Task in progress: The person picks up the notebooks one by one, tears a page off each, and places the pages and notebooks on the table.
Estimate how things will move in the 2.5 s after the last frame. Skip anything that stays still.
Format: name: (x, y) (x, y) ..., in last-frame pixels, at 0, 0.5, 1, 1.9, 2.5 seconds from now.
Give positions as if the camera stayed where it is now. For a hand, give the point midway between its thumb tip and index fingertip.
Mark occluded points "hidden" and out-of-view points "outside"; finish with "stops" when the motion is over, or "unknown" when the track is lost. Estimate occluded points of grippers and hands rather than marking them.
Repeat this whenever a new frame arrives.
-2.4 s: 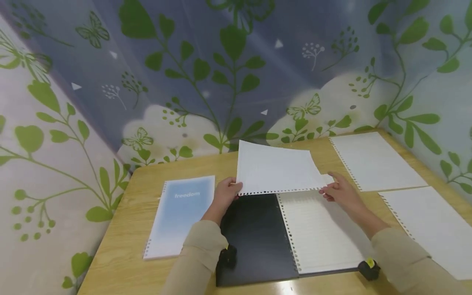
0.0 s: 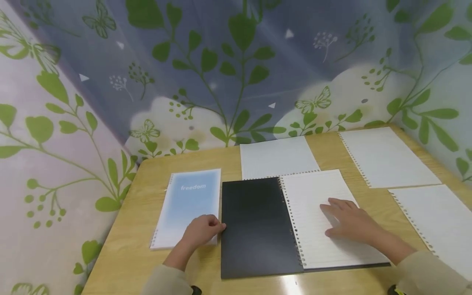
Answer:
black spiral notebook: (292, 223) (293, 223) (297, 222) (318, 220) (333, 211)
left hand: (224, 224) (223, 220) (244, 192) (296, 199) (305, 207)
right hand: (319, 216) (317, 214) (287, 197) (300, 173) (340, 179)

